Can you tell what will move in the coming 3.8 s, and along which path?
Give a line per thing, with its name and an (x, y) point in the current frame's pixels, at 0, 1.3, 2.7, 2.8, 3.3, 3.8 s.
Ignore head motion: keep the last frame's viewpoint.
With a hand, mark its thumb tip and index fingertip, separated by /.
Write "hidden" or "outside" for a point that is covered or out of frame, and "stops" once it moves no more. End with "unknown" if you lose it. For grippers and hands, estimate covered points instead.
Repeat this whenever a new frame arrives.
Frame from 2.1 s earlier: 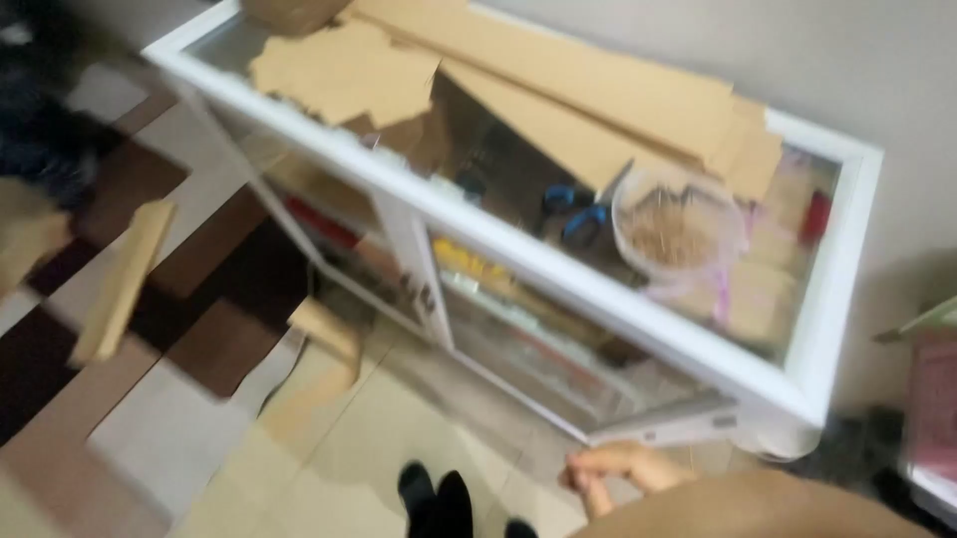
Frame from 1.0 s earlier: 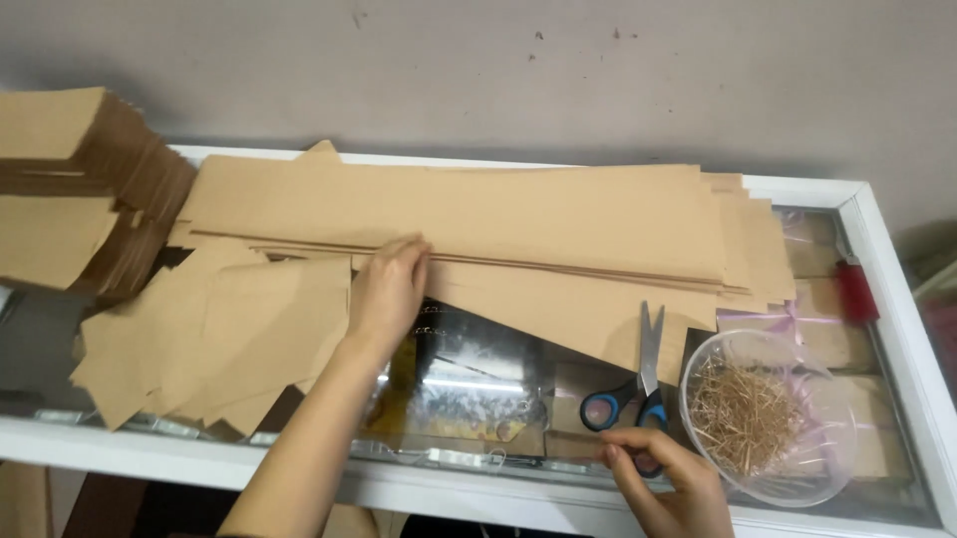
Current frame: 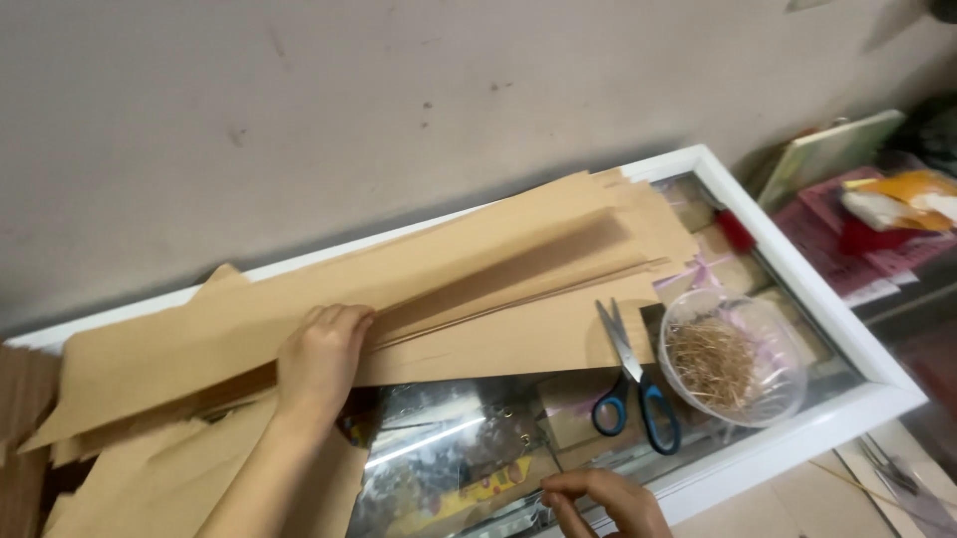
brown paper strip: (344, 306) (478, 420) (549, 382) (547, 384) (550, 389) (550, 392)
left hand: (364, 327)/(367, 317) (410, 424)/(443, 426) (500, 340)/(504, 371) (499, 342)/(494, 392) (504, 352)/(523, 367) (505, 356)/(518, 381)
right hand: (553, 492)/(539, 488) (557, 507)/(552, 518) (582, 365)/(584, 362) (581, 367)/(583, 360) (582, 370)/(584, 365) (585, 373)/(587, 375)

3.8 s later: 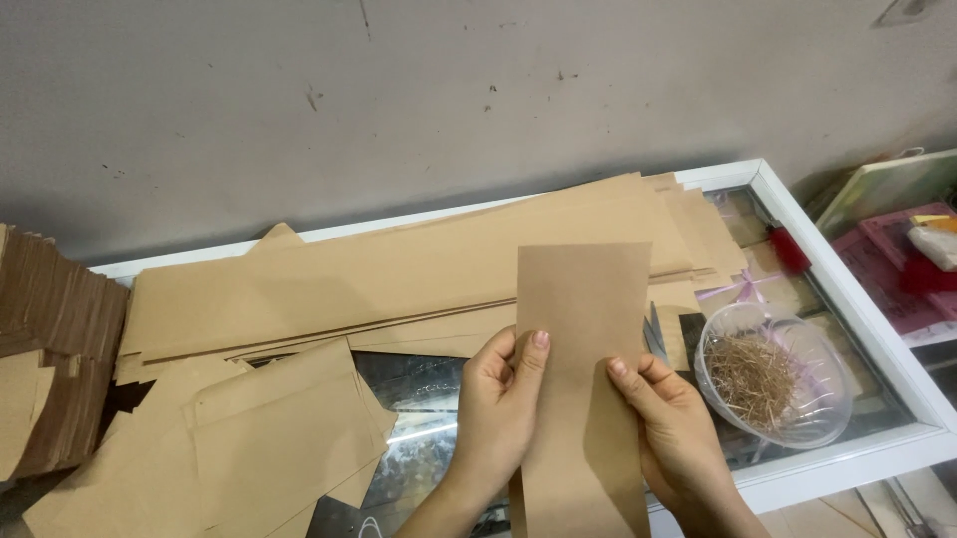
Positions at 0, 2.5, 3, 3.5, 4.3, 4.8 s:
brown paper strip: (580, 381) outside outside (803, 487) (497, 444) (536, 473)
right hand: (617, 368)/(618, 370) outside outside outside (622, 418)/(609, 402) (593, 390)/(601, 392)

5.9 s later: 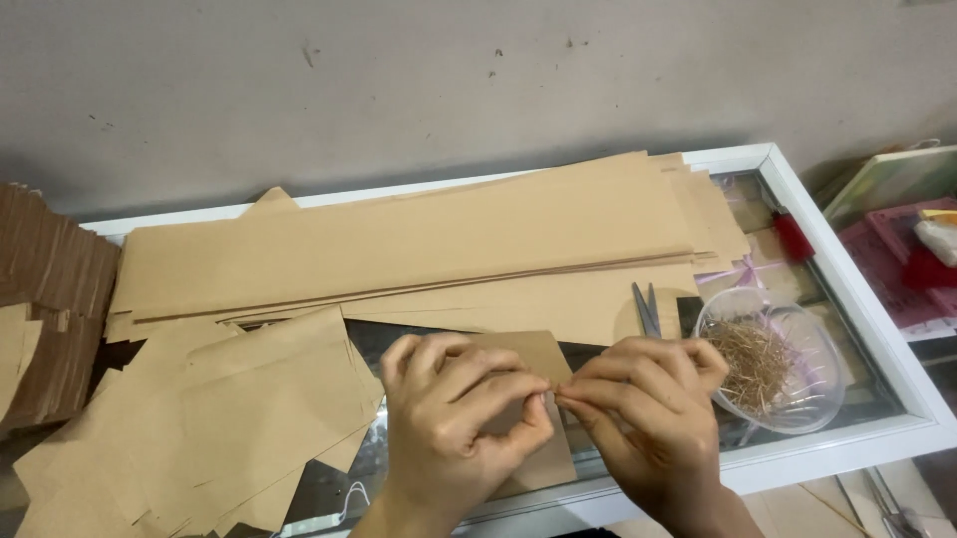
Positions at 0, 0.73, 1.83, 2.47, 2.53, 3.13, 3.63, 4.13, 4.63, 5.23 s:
brown paper strip: (535, 403) (528, 357) hidden (402, 384) (418, 385) (445, 332) (429, 290) (556, 292) (630, 285) (640, 280)
blue and black scissors: (648, 317) (648, 317) (648, 317) (648, 317) (648, 317) (658, 367) (657, 407) (725, 415) (722, 416) (737, 404)
left hand: (532, 380)/(538, 394) (549, 499)/(562, 495) unknown
right hand: (562, 387)/(566, 395) (641, 372)/(648, 377) (800, 454)/(790, 451) (742, 435)/(732, 425) (697, 451)/(694, 429) (633, 429)/(647, 417) (667, 461)/(672, 437) (706, 491)/(708, 415) (713, 405)/(699, 430) (736, 407)/(710, 396)

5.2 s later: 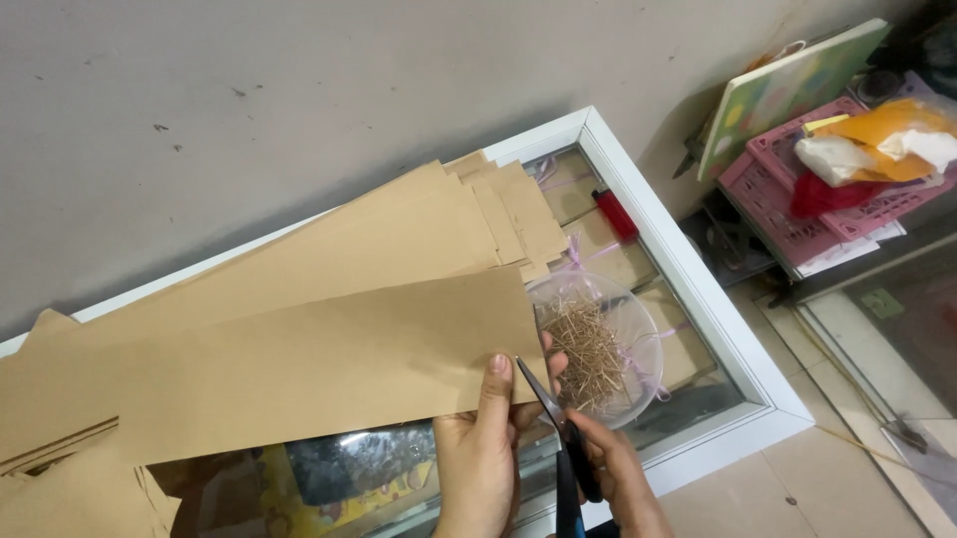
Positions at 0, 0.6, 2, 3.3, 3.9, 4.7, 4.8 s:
brown paper strip: (329, 369) (332, 366) (322, 370) (364, 368) (384, 388) stops
left hand: (501, 359)/(529, 339) (501, 354)/(529, 335) (490, 356)/(524, 338) (518, 378)/(540, 357) (526, 410)/(546, 396) (522, 411)/(517, 386) (522, 410)/(519, 387)
right hand: (581, 422)/(562, 410) (559, 530)/(570, 419) (542, 518)/(574, 429) (547, 512)/(573, 436) (540, 503)/(572, 423) stops

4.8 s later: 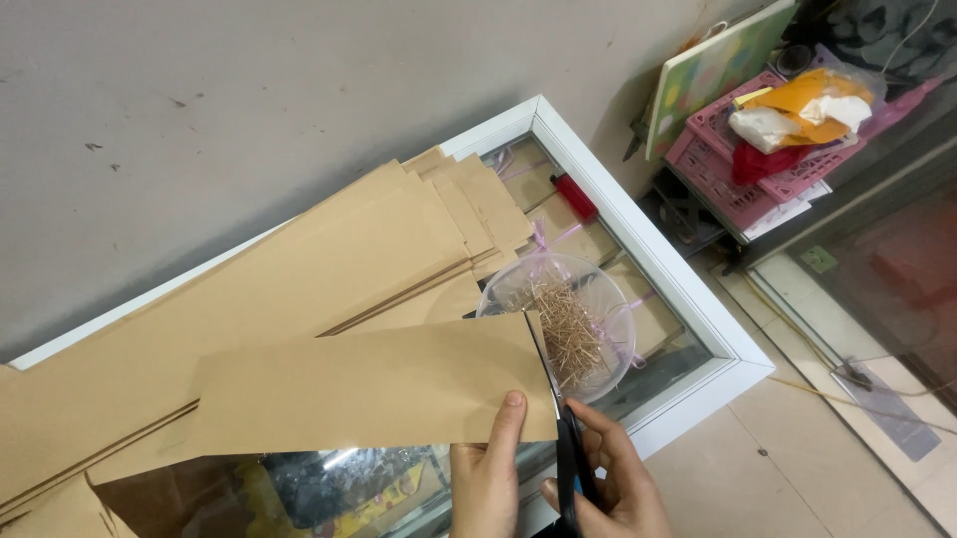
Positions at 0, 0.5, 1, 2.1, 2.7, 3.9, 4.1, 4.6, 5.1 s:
brown paper strip: (374, 389) (372, 385) (368, 388) (241, 525) (292, 482) outside outside outside outside
blue and black scissors: (564, 418) (561, 418) (558, 411) (505, 445) (513, 367) (474, 397) stops
left hand: (514, 397)/(507, 376) (512, 396)/(502, 372) (509, 396)/(497, 371) (401, 434)/(424, 455) (220, 502)/(175, 497) outside outside outside outside
right hand: (542, 483)/(567, 402) (539, 480)/(565, 402) (538, 473)/(561, 400) (514, 502)/(518, 428) (526, 420)/(529, 357) (485, 520)/(480, 454) outside outside outside

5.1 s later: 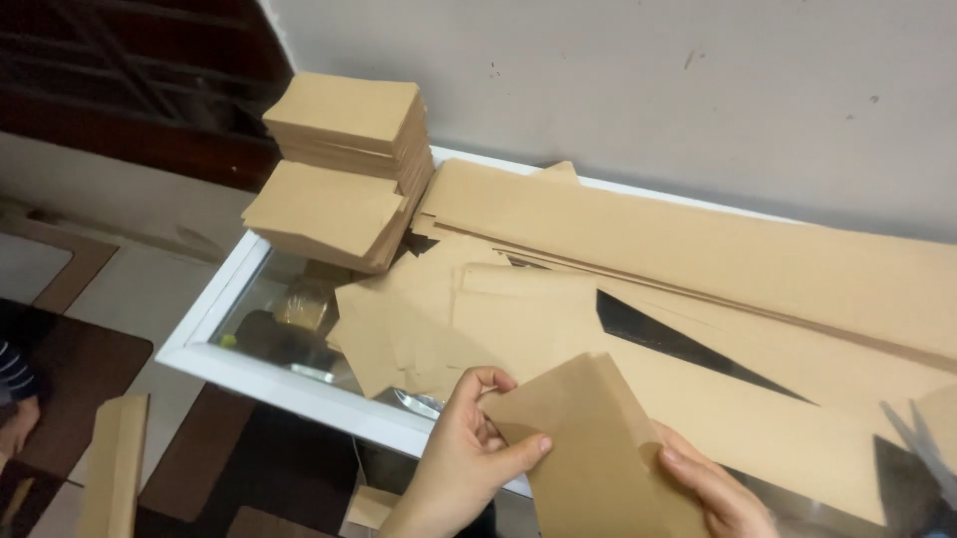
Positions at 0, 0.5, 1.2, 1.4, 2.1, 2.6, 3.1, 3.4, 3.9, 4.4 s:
brown paper strip: (591, 448) (622, 436) (665, 430) (673, 439) (690, 445) (692, 442) (691, 439) (697, 459) (718, 456) (651, 407)
left hand: (545, 439)/(514, 393) (587, 407)/(588, 375) (630, 378)/(634, 383) (647, 386)/(649, 386) (666, 393)/(664, 400) (668, 386)/(667, 393) (670, 398)/(666, 403) (693, 423)/(683, 432) (612, 408)/(607, 421) (593, 337)/(590, 342)
right hand: (656, 399)/(593, 372) (672, 439)/(661, 421) (724, 429)/(703, 435) (734, 442)/(717, 442) (754, 436)/(742, 447) (759, 432)/(741, 441) (765, 430)/(780, 389) (727, 420)/(721, 412) (850, 448)/(842, 453) (767, 444)/(789, 425)

